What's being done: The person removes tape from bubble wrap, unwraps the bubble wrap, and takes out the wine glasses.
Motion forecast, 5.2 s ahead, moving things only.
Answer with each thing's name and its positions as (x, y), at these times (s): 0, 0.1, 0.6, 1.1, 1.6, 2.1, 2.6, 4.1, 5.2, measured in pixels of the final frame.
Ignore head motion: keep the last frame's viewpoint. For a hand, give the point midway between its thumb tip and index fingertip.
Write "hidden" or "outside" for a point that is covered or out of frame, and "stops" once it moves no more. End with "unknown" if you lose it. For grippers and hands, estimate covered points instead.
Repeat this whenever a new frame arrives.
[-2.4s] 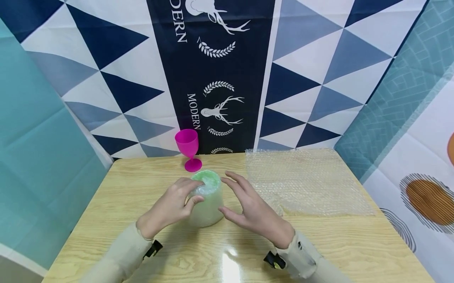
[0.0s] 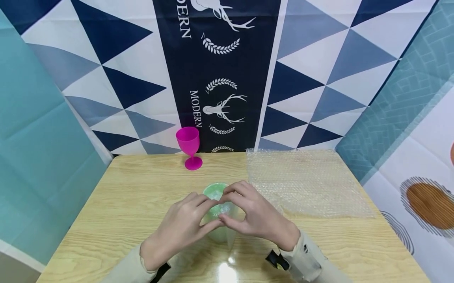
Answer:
left hand: (229, 213) (227, 215) (226, 218) (227, 216) (224, 211) (222, 210) (219, 212) (221, 215) (223, 217)
right hand: (227, 210) (227, 210) (232, 208) (236, 208) (241, 203) (248, 198) (252, 194) (251, 190) (231, 192)

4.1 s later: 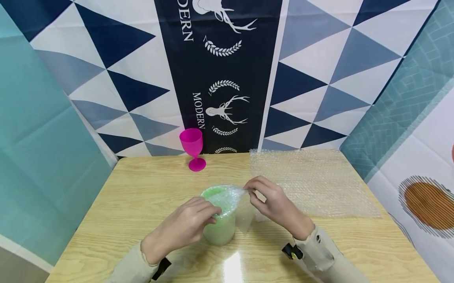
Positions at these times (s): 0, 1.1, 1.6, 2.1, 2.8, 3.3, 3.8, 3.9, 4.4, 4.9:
left hand: (225, 216) (228, 218) (234, 220) (234, 220) (230, 219) stops
right hand: (255, 191) (235, 193) (238, 196) (247, 195) (265, 191) (263, 191) (247, 182) (245, 182) (245, 192) (252, 193)

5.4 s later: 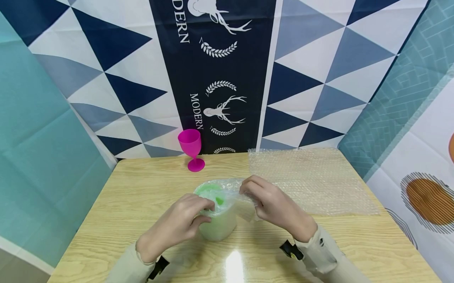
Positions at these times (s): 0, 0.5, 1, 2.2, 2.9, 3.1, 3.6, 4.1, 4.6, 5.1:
clear bubble wrap sheet: (223, 209) (222, 207) (222, 205) (221, 203) (224, 200) (224, 199) (225, 198) (225, 198) (221, 195) (220, 194)
left hand: (220, 215) (209, 213) (205, 212) (227, 212) (216, 210) (212, 209) (205, 209) (208, 209) (215, 212) (222, 214)
right hand: (259, 194) (264, 192) (256, 189) (238, 194) (244, 197) (246, 196) (254, 193) (240, 193) (235, 193) (234, 194)

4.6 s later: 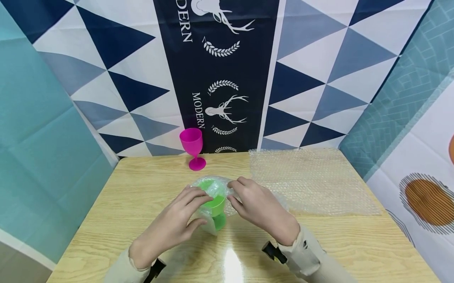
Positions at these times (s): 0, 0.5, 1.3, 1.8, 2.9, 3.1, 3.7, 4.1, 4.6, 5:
clear bubble wrap sheet: (222, 193) (222, 192) (223, 194) (224, 193) (218, 189) (218, 188) (217, 186) (216, 185) stops
left hand: (217, 210) (223, 213) (210, 211) (205, 210) (202, 209) (199, 209) (188, 203) (191, 199) (194, 200) (188, 191)
right hand: (236, 192) (235, 192) (241, 196) (246, 195) (233, 192) (233, 194) (237, 194) (236, 194) (236, 192) (236, 189)

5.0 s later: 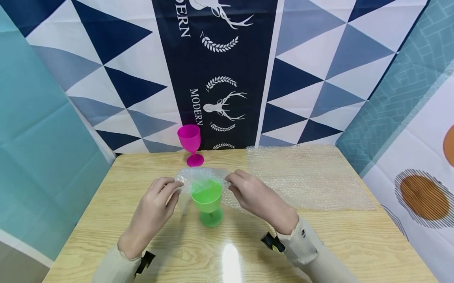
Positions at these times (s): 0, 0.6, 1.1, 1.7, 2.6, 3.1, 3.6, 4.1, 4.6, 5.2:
clear bubble wrap sheet: (214, 179) (214, 175) (212, 179) (212, 184) (228, 185) (230, 183) (230, 166) (236, 163) (266, 174) (271, 186)
left hand: (187, 188) (179, 180) (169, 178) (167, 179) (170, 176) (169, 176) (170, 166) (180, 155) (188, 164) (195, 182)
right hand: (234, 185) (239, 180) (240, 180) (247, 179) (282, 193) (289, 192) (299, 172) (309, 166) (317, 170) (324, 182)

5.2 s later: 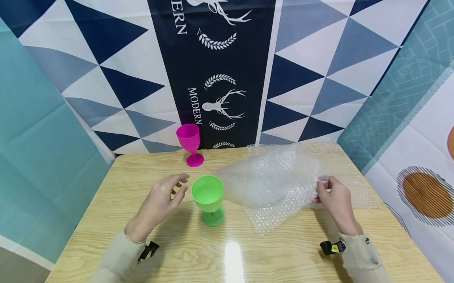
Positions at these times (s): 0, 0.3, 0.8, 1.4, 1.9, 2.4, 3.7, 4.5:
left hand: (195, 182) (199, 188) (204, 198) (211, 202) (214, 204) (216, 207) (221, 209) (222, 213)
right hand: (326, 181) (328, 185) (327, 188) (320, 182) (296, 195) (294, 197) stops

